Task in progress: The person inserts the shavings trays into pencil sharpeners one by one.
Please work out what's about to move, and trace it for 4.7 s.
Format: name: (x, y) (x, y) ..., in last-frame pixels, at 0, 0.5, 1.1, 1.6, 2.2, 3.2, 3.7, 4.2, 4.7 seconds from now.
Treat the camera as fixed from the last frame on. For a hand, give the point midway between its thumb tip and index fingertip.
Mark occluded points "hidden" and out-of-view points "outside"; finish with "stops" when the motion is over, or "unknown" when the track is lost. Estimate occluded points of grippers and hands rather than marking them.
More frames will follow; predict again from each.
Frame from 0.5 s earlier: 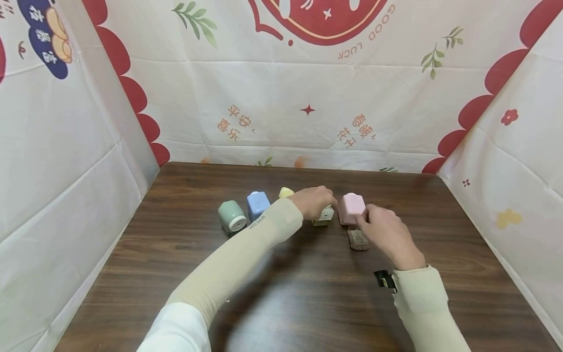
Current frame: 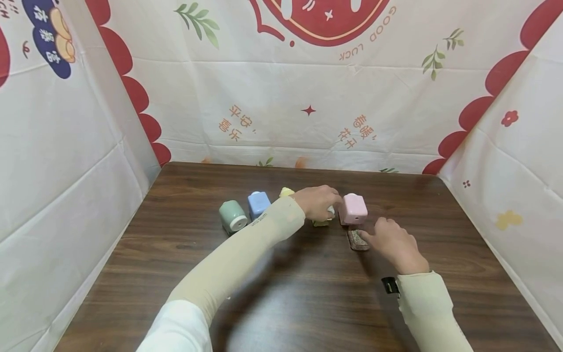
pinkish clear shavings tray: (358, 240) (357, 239) (358, 237) (358, 237) (355, 235) hidden hidden (352, 229) (352, 229)
left hand: (347, 210) (356, 199) (377, 210) stops
right hand: (376, 235) (367, 243) (368, 245) (368, 246) (366, 242) (361, 228) (367, 229) (371, 242) (364, 246)

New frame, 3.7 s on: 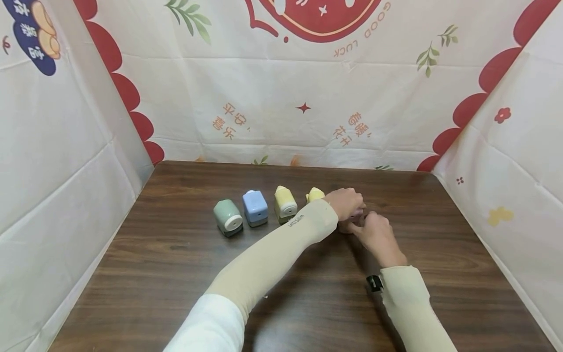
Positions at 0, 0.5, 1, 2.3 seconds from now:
right hand: (363, 227) (366, 240) (360, 244) (353, 236)

